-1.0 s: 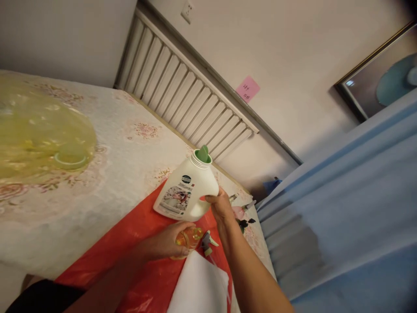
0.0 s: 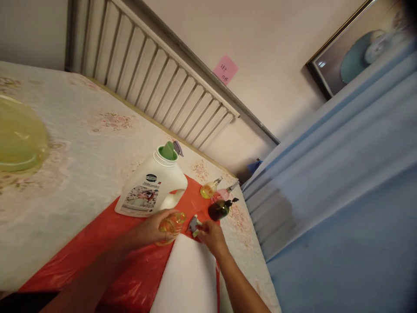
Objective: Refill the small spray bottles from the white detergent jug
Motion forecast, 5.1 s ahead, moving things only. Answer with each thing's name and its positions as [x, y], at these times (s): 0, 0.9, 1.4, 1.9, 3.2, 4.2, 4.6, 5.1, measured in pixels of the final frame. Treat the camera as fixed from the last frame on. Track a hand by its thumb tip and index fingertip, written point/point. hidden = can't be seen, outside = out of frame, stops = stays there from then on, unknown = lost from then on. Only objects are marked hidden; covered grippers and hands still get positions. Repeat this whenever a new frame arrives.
grey spray head with pale green trigger: [194, 225] [225, 192] [233, 184] hidden [189, 211] stops
left hand: [171, 235]/[179, 212] [171, 236]/[179, 213] [172, 236]/[179, 213] [172, 235]/[180, 212] [172, 234]/[180, 212] [173, 234]/[180, 208] [178, 226]/[183, 212] [179, 224]/[183, 213]
right hand: [200, 231]/[200, 228] [216, 202]/[215, 198] [222, 193]/[222, 188] unknown

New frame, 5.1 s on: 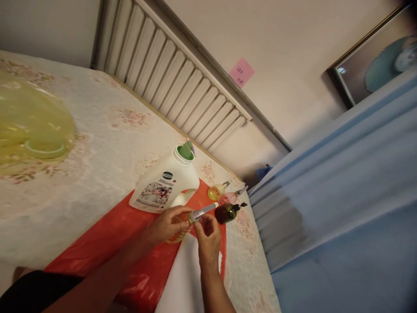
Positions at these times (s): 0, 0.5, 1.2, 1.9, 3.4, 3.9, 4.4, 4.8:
grey spray head with pale green trigger: [203, 211] [203, 211] [202, 211] [202, 215] [199, 220] [194, 220] [198, 211] [197, 212]
right hand: [196, 220]/[199, 216] [207, 218]/[210, 208] [210, 214]/[208, 213] [206, 228]/[205, 225] [193, 220]/[192, 217] [188, 224]/[194, 218] [187, 222]/[192, 213] [192, 223]/[189, 214]

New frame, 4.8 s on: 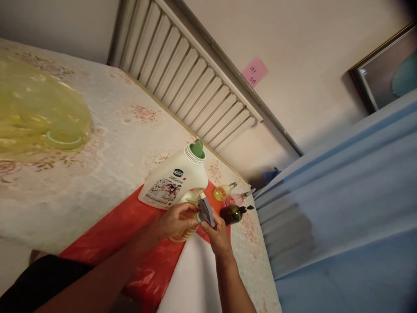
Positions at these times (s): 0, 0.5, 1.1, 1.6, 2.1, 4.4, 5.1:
small amber-yellow bottle: [184, 226] [184, 226] [184, 226] [188, 227] [194, 226] [222, 194] [224, 194]
grey spray head with pale green trigger: [206, 211] [208, 212] [209, 212] [212, 211] [215, 212] [239, 187] [240, 187]
left hand: [197, 221]/[199, 212] [197, 221]/[198, 214] [197, 222]/[196, 213] [199, 221]/[197, 213] [199, 220]/[197, 213] [193, 230]/[199, 220] [195, 230]/[199, 221]
right hand: [200, 222]/[197, 213] [199, 221]/[198, 211] [198, 220]/[197, 214] [197, 219]/[197, 213] [198, 218]/[199, 213] [221, 196]/[225, 197] [210, 204]/[212, 197]

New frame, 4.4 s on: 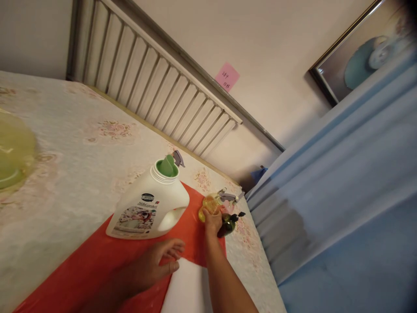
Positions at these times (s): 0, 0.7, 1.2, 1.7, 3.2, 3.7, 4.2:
ribbed pale yellow bottle: hidden hidden hidden hidden [188, 247] [183, 256] [185, 257]
grey spray head with peach trigger: [178, 159] [178, 159] [178, 159] [176, 155] [231, 224] [227, 236] [231, 238]
left hand: [177, 262]/[184, 246] [179, 261]/[185, 247] [178, 262]/[185, 248] [174, 262]/[182, 247] [177, 252]/[193, 231] [170, 237]/[193, 255] [177, 242]/[194, 240]
right hand: [211, 208]/[215, 207] [199, 220]/[200, 211] [195, 216]/[196, 209] [177, 159]/[182, 155] [219, 227]/[221, 217] [212, 240]/[209, 231] [221, 238]/[220, 227]

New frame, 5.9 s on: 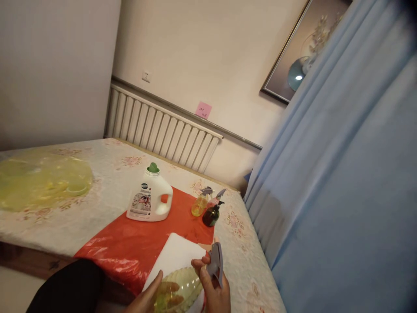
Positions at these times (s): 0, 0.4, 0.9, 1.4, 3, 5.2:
grey spray head with peach trigger: [216, 263] [212, 263] [210, 262] [210, 263] [207, 266] [205, 266]
right hand: [205, 264]/[204, 258] [201, 265]/[203, 259] [199, 264]/[201, 257] [199, 263]/[199, 260] [195, 266]/[200, 261] [192, 269]/[196, 262]

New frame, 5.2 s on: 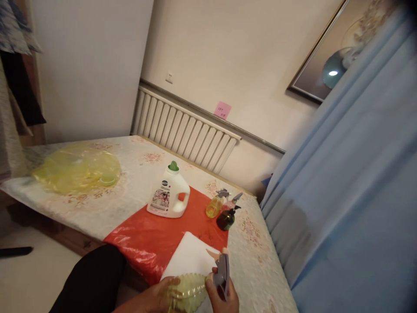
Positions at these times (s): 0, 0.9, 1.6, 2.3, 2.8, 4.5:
grey spray head with peach trigger: [222, 273] [222, 273] [221, 271] [221, 272] [220, 271] [231, 269]
left hand: [172, 302]/[183, 280] [173, 286]/[182, 281] [172, 275]/[183, 286] [173, 275]/[182, 284] [171, 278]/[181, 279] [170, 283]/[177, 281]
right hand: [210, 273]/[213, 266] [209, 274]/[213, 269] [210, 272]/[213, 267] [209, 273]/[212, 269] [209, 273]/[212, 268] [221, 271]/[225, 261]

